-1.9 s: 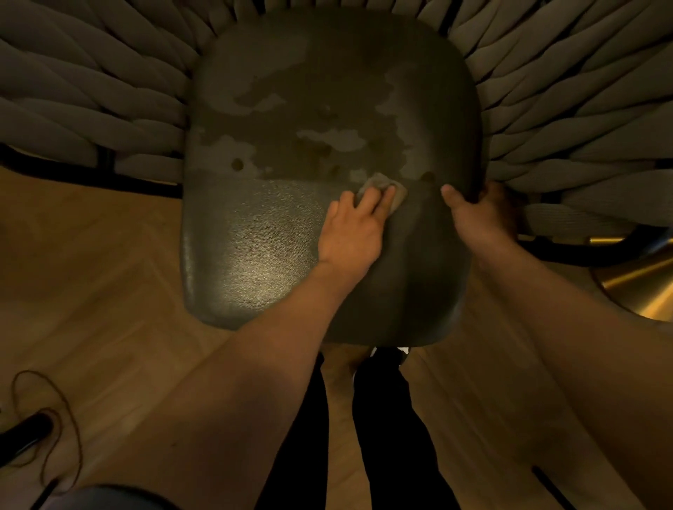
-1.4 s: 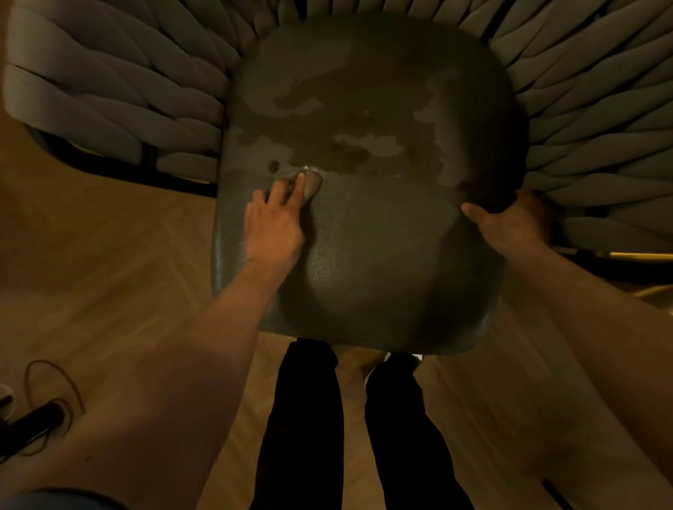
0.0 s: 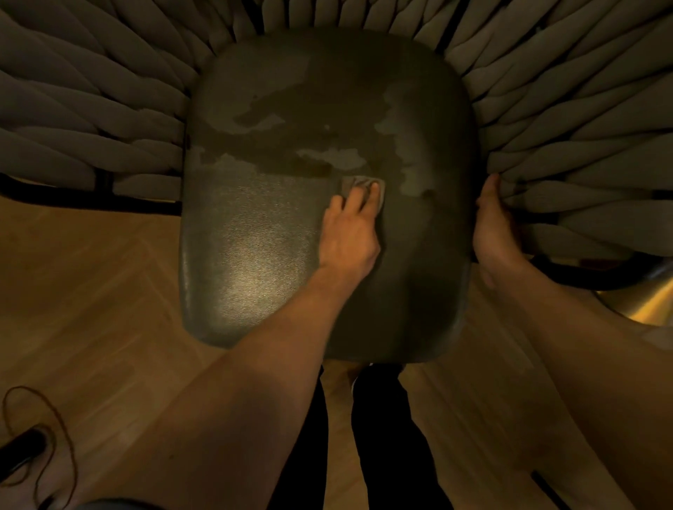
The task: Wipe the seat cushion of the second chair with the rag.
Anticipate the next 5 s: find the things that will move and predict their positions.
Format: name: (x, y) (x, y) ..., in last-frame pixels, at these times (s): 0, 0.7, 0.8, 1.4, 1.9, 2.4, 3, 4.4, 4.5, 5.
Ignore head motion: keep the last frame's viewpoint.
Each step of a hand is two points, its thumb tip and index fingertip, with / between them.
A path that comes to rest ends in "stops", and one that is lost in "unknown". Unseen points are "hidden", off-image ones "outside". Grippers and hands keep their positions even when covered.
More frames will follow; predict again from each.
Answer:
small gray-brown rag: (364, 189) (440, 195) (421, 193) (270, 178) (175, 161) (286, 164) (442, 172) (213, 150) (205, 150) (186, 138)
left hand: (364, 222)/(370, 179) (436, 225)/(449, 193) (412, 222)/(429, 186) (259, 216)/(265, 172) (177, 193)/(169, 156) (286, 193)/(288, 154) (450, 205)/(456, 169) (203, 192)/(208, 145) (197, 194)/(199, 145) (181, 174)/(173, 128)
right hand: (501, 170)/(472, 192) (462, 185)/(469, 190) (451, 183)/(472, 171) (425, 187)/(473, 165) (426, 183)/(474, 165) (479, 151)/(477, 165) (497, 139)/(476, 165) (413, 174)/(475, 151) (414, 174)/(477, 151) (427, 158)/(471, 153)

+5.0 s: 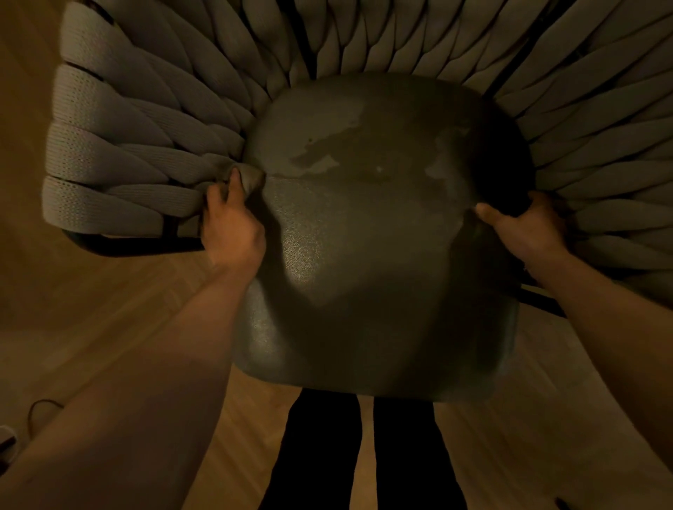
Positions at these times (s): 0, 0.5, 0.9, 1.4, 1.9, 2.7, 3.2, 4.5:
small gray-brown rag: (243, 179) (299, 179) (433, 190) (514, 192) (424, 175) (248, 155) (360, 153) (368, 139)
left hand: (237, 213)/(231, 169) (302, 204)/(299, 170) (430, 222)/(438, 175) (527, 223)/(528, 197) (407, 205)/(427, 163) (248, 196)/(242, 150) (361, 190)/(364, 140) (358, 175)/(370, 128)
right hand: (478, 202)/(519, 195) (552, 160)/(538, 184) (574, 161)/(527, 186) (557, 168)/(519, 189) (486, 161)/(518, 156) (468, 175)/(516, 157) (567, 116)/(527, 156) (463, 143)/(503, 134)

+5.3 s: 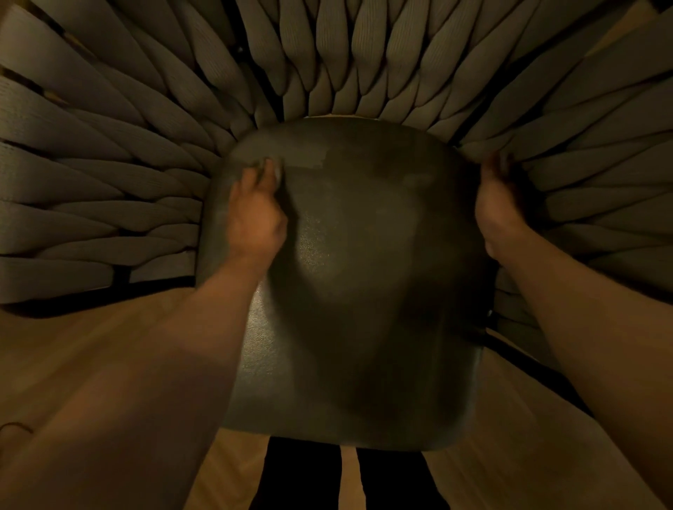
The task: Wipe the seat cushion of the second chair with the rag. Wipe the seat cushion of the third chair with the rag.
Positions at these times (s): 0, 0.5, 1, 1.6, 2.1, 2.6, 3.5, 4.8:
small gray-brown rag: (266, 170) (408, 175) (451, 175) (278, 152) (252, 140) (377, 125) (445, 309) outside
left hand: (262, 206)/(267, 159) (404, 204)/(416, 162) (446, 202)/(457, 179) (267, 189)/(271, 140) (254, 176)/(248, 131) (377, 152)/(387, 113) (441, 306)/(458, 289) outside
right hand: (491, 145)/(499, 161) (536, 140)/(510, 165) (476, 162)/(485, 172) (405, 178)/(458, 160) (450, 136)/(460, 162) (497, 137)/(499, 168) (493, 356)/(488, 348) outside

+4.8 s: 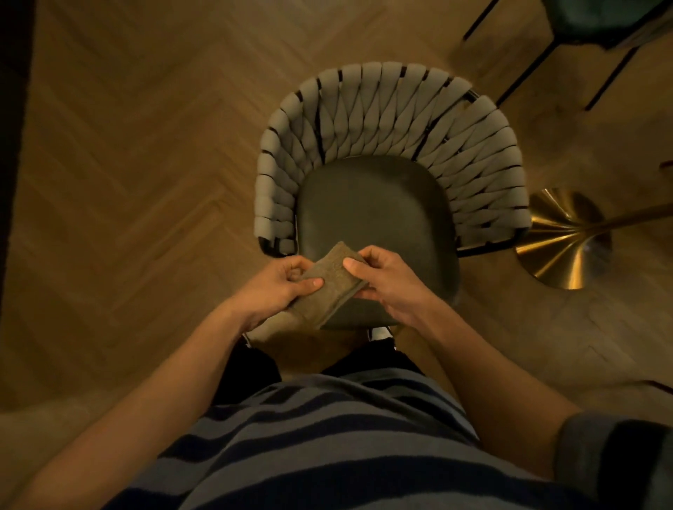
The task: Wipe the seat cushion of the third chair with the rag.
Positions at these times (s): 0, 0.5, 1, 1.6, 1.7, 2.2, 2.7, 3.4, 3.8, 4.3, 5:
small gray-brown rag: (329, 284) (205, 225) (201, 75) outside outside outside outside outside outside outside outside
left hand: (322, 281)/(323, 278) (205, 201)/(207, 208) (213, 66)/(211, 71) outside outside outside outside outside outside outside outside
right hand: (344, 263)/(346, 266) (213, 174)/(213, 203) (175, 77)/(206, 70) outside outside outside outside outside outside (571, 3)/(566, 13) (606, 5)/(589, 24)

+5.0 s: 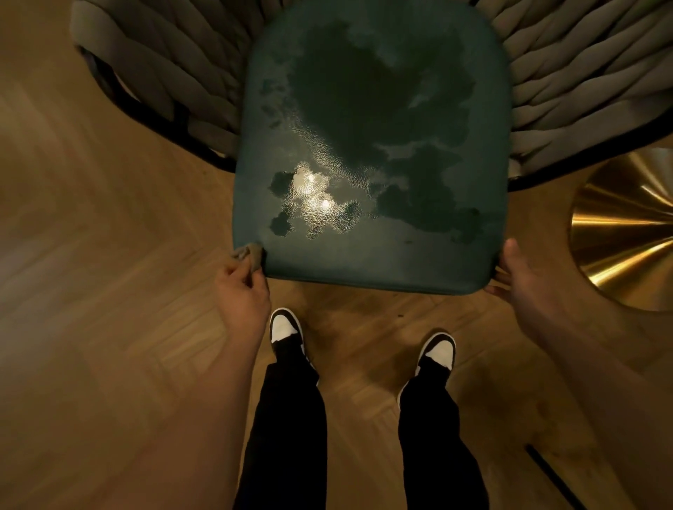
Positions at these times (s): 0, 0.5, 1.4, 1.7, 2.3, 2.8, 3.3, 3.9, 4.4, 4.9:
small gray-brown rag: (248, 258) (369, 269) (426, 256) (339, 245) (212, 234) (280, 224) (442, 241) (490, 245) (351, 218) (248, 209)
left hand: (255, 269)/(259, 266) (375, 284)/(372, 268) (426, 270)/(419, 257) (338, 262)/(336, 246) (214, 242)/(216, 235) (281, 240)/(282, 223) (440, 262)/(438, 239) (477, 271)/(484, 251) (344, 240)/(347, 218) (248, 228)/(250, 206)
right hand: (511, 239)/(491, 239) (522, 242)/(494, 243) (479, 256)/(493, 243) (462, 254)/(490, 234) (465, 254)/(495, 232) (475, 238)/(488, 230) (528, 222)/(488, 233) (507, 232)/(497, 240) (467, 231)/(490, 221) (466, 227)/(493, 219)

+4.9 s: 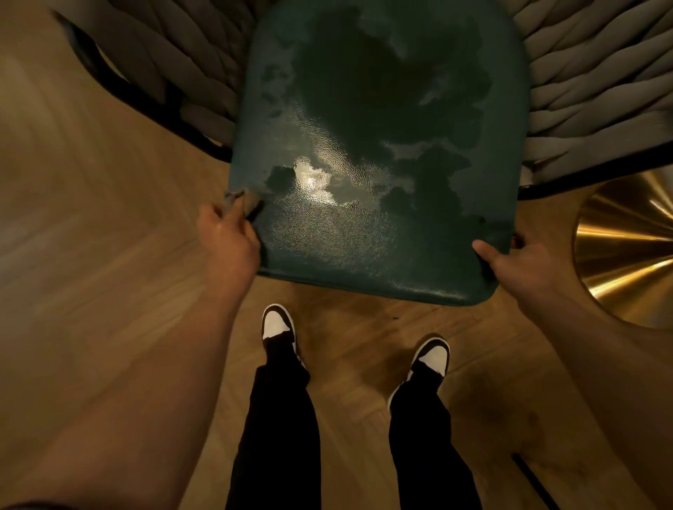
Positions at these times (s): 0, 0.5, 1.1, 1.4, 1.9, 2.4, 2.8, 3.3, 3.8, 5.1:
small gray-brown rag: (243, 203) (238, 189) (448, 220) (518, 232) (451, 214) (298, 189) (206, 171) (291, 170) (439, 191) (268, 162)
left hand: (241, 224)/(245, 200) (245, 197)/(247, 184) (438, 243)/(446, 222) (508, 260)/(512, 240) (434, 235)/(444, 212) (286, 210)/(299, 188) (209, 185)/(216, 179) (291, 188)/(300, 165) (431, 221)/(435, 187) (261, 185)/(265, 158)
right hand: (472, 236)/(501, 229) (479, 235)/(493, 225) (548, 221)/(505, 239) (543, 221)/(505, 250) (491, 212)/(505, 212) (467, 218)/(497, 214) (466, 218)/(499, 208) (510, 181)/(496, 196) (549, 173)/(499, 201) (463, 190)/(507, 173)

